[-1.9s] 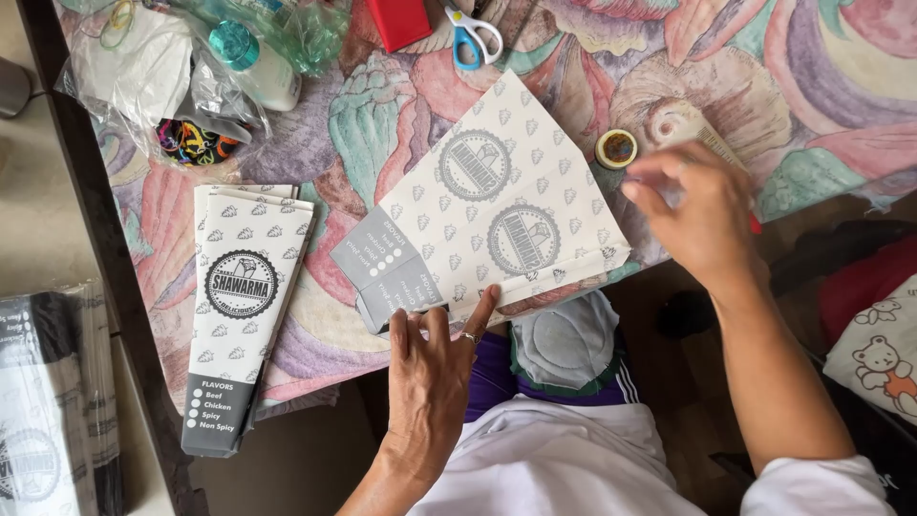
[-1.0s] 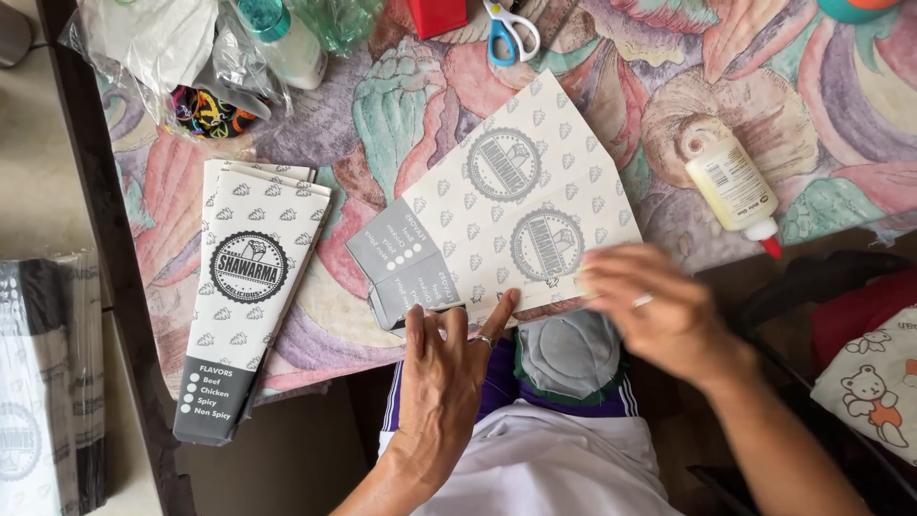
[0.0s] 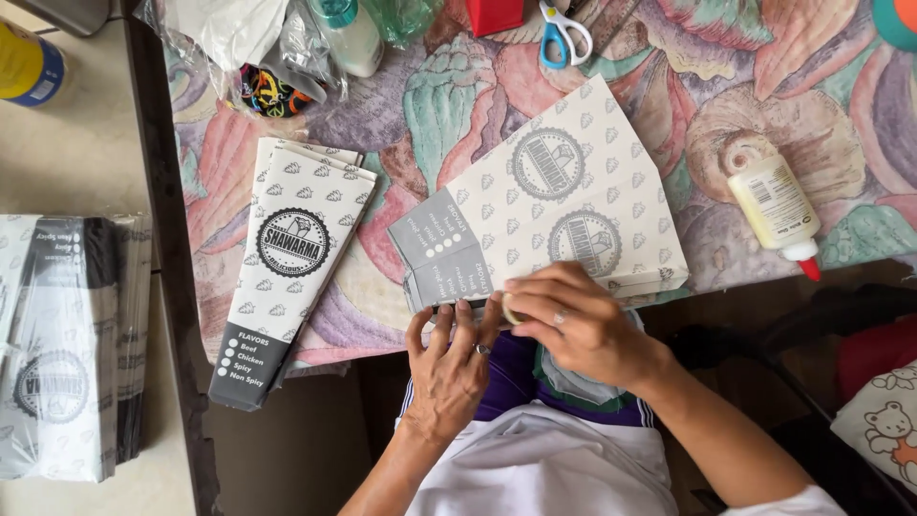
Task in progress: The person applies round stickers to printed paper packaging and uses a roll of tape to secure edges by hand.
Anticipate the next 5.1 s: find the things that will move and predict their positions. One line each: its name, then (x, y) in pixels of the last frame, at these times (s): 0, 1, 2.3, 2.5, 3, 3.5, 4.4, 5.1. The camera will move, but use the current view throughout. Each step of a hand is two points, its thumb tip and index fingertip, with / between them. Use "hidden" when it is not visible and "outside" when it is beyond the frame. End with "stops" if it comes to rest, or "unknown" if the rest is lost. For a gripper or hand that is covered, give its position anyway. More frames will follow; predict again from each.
small yellowish tape roll: (513, 305) hidden (366, 294) stops
printed shawarma paper wrapper: (552, 211) (541, 217) (546, 214) (543, 213) (544, 213) (544, 214) (542, 205) (535, 230)
left hand: (469, 334)/(495, 296) (533, 318)/(532, 299) (452, 307)/(451, 307) (443, 303)/(444, 315) (430, 315)/(441, 323) (493, 343)/(500, 328) (518, 312)/(494, 275) (528, 312)/(494, 266)
right hand: (511, 324)/(509, 300) (536, 304)/(536, 301) (538, 311)/(535, 291) (538, 310)/(535, 291) (534, 299)/(538, 291) (543, 289)/(547, 293) (517, 273)/(539, 284) (533, 161)/(538, 162)

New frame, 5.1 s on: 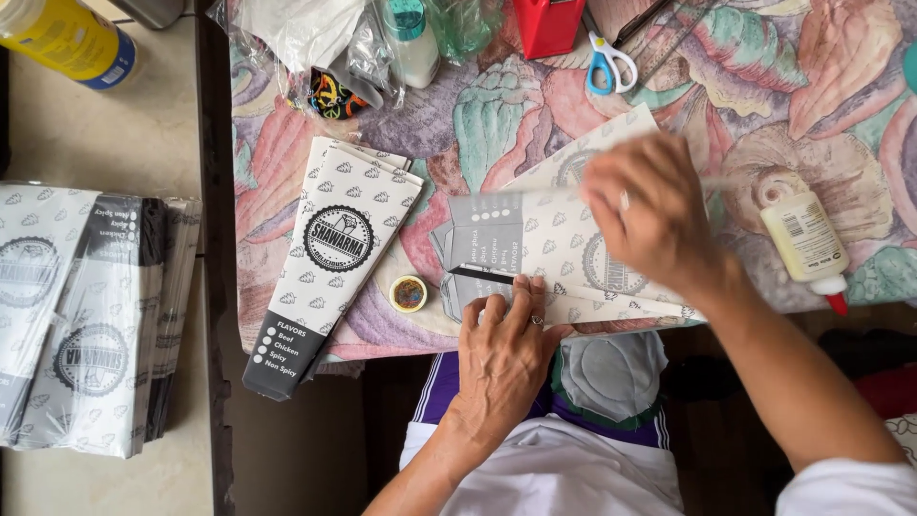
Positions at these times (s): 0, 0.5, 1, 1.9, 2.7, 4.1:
printed shawarma paper wrapper: (580, 244) (592, 263) (594, 261) (601, 259) (595, 255) (591, 257)
left hand: (565, 324)/(535, 276) (560, 317)/(536, 301) (497, 278)/(500, 276) (498, 274)/(499, 281) (502, 269)/(508, 277) (513, 275)/(523, 282)
right hand: (584, 177)/(589, 179) (563, 288)/(565, 288) (565, 287)/(568, 289) (658, 307)/(652, 305) (665, 296)/(655, 295) (677, 298)/(675, 301)

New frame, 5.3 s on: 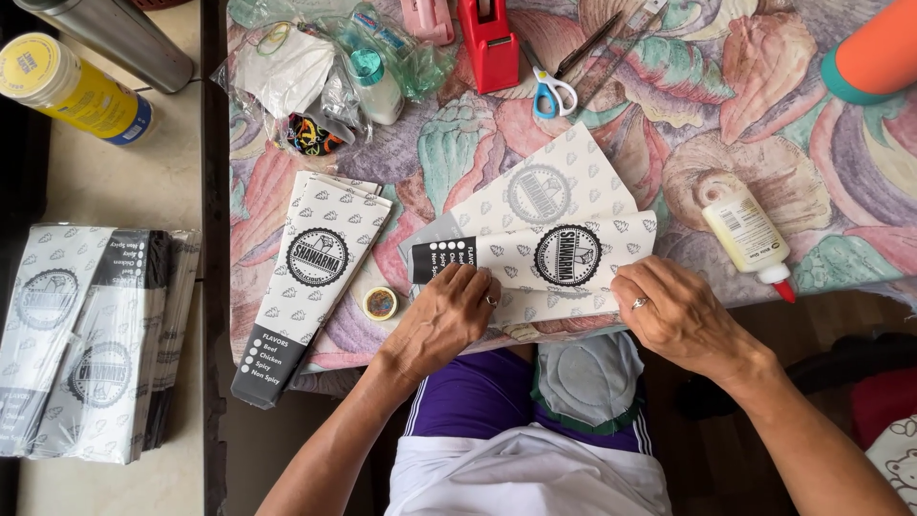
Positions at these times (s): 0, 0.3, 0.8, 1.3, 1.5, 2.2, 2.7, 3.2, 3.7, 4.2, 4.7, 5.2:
small yellowish tape roll: (380, 302) (380, 302) (380, 302) (380, 302) (380, 302) (380, 302) (369, 305) (503, 263) (466, 258) (540, 241) (618, 222) (404, 257)
left hand: (478, 285)/(483, 297) (481, 293)/(494, 285) (489, 310)/(506, 285) (493, 320)/(510, 277) (489, 311)/(503, 280) (551, 345)/(535, 283) (513, 335)/(528, 316) (508, 339)/(538, 294) (503, 338)/(542, 292) (508, 338)/(544, 287) (500, 334)/(542, 285) (496, 329)/(541, 290)
right hand: (621, 288)/(621, 288) (635, 287)/(624, 293) (642, 294)/(596, 295) (634, 294)/(599, 296) (649, 289)/(600, 294) (638, 301)/(590, 297) (366, 313)/(370, 323) (514, 252)/(482, 246) (470, 245)/(454, 255) (505, 246)/(488, 241) (625, 233)/(608, 219) (423, 271)/(400, 265)

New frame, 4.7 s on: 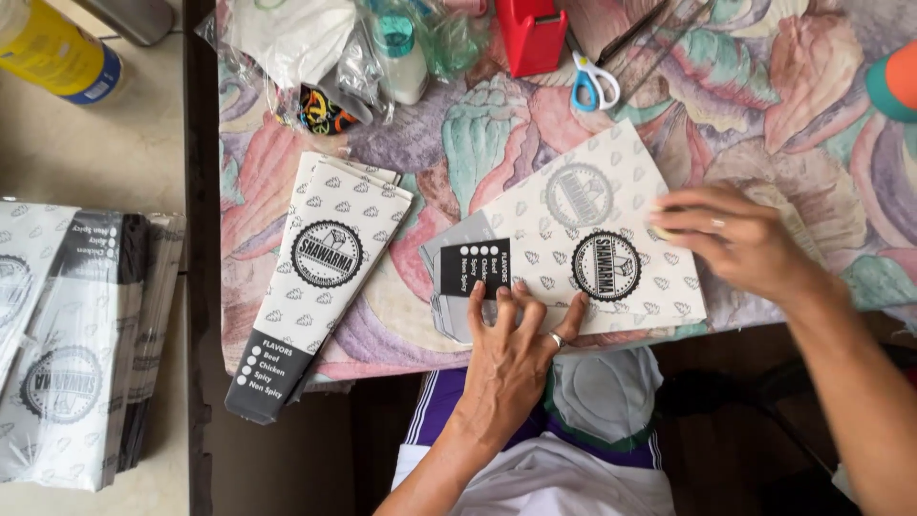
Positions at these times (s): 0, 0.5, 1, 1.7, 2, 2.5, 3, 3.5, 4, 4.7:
small yellowish tape roll: (661, 229) (428, 255) (676, 231) (615, 233) (609, 231) (497, 247) (699, 223) (702, 223) stops
printed shawarma paper wrapper: (573, 275) (580, 266) (572, 276) (574, 279) (574, 281) (570, 273) (518, 250) (320, 266) (331, 264) (328, 264)
printed shawarma paper wrapper: (573, 218) (573, 218) (573, 218) (573, 218) (573, 218) (573, 218) (573, 218) (573, 218) (579, 245) (580, 241)
left hand: (529, 343)/(583, 295) (524, 337)/(581, 300) (539, 339)/(582, 294) (533, 330)/(578, 292) (536, 315)/(572, 299) (534, 318)/(550, 302) (469, 253)/(534, 233) (354, 313)/(285, 280) (355, 317)/(298, 261) (539, 336)/(525, 314)
right hand: (670, 242)/(655, 227) (450, 272)/(427, 266) (686, 244)/(672, 229) (625, 248)/(608, 233) (620, 257)/(604, 237) (506, 258)/(493, 249) (703, 247)/(699, 208) (704, 241)/(710, 207) (617, 330)/(612, 316) (619, 320)/(609, 314)

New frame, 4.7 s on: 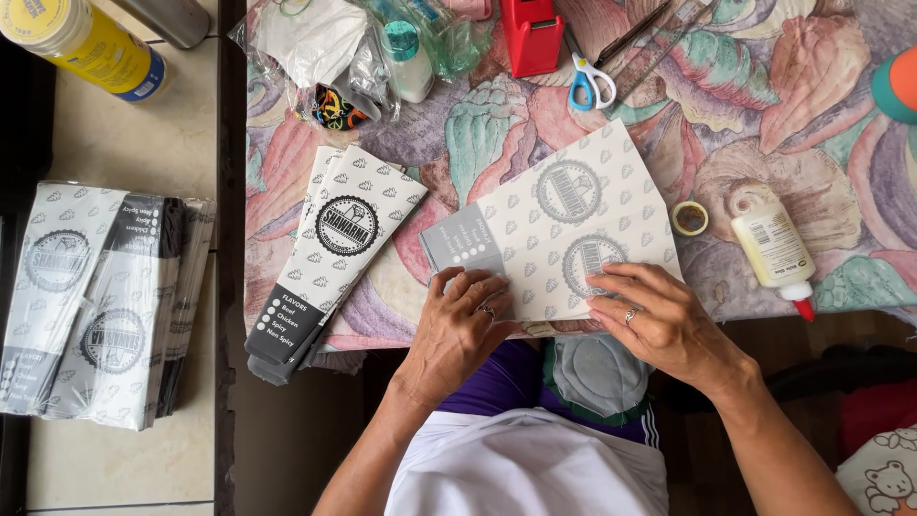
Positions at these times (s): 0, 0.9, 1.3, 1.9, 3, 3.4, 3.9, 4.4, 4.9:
left hand: (522, 322)/(510, 301) (520, 310)/(512, 309) (500, 310)/(507, 307) (467, 316)/(463, 310) (459, 306)/(454, 314) (460, 308)/(454, 314) (461, 308)/(457, 314) (457, 311)/(483, 309) (477, 348)/(503, 309)
right hand: (597, 310)/(588, 304) (581, 308)/(581, 302) (531, 307)/(533, 308) (540, 292)/(532, 313) (529, 300)/(530, 308) (526, 299)/(526, 304) (530, 299)/(527, 304) (531, 298)/(528, 304) (562, 303)/(571, 303)

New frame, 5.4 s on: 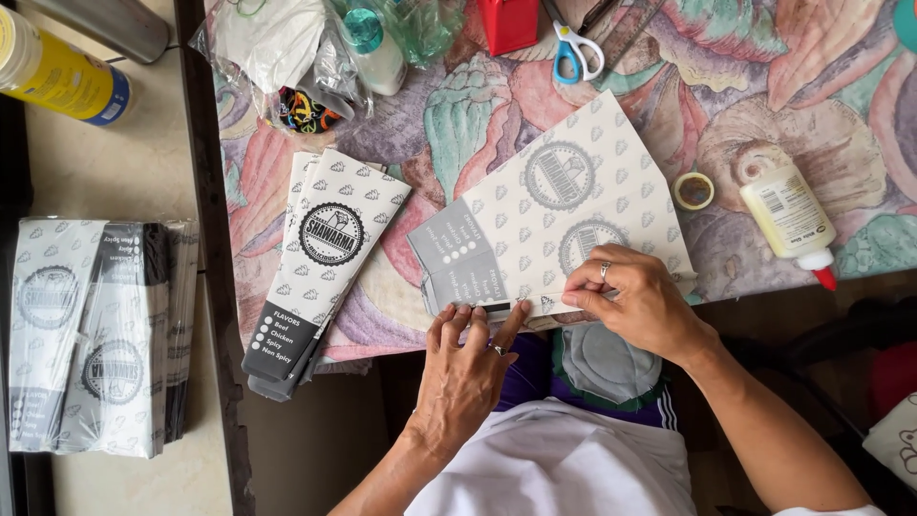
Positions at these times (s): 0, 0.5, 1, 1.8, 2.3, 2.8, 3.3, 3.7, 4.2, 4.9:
small yellowish tape roll: (693, 191) (693, 191) (693, 191) (693, 191) (693, 191) (693, 191) (635, 289) (594, 299) (604, 296) (531, 302)
left hand: (509, 347)/(524, 304) (523, 353)/(551, 298) (477, 325)/(574, 300) (483, 325)/(575, 295) (479, 324)/(575, 295) (480, 327)/(572, 296) (482, 330)/(574, 294) (482, 323)/(575, 294) (485, 323)/(575, 294) (510, 328)/(510, 302)
right hand: (562, 294)/(573, 294) (577, 292)/(589, 294) (608, 292)/(613, 291) (634, 286)/(646, 284) (648, 285)/(669, 270) (676, 211)/(691, 198) (627, 313)/(630, 291) (590, 317)/(588, 299) (598, 317)/(597, 295) (520, 315)/(516, 289)

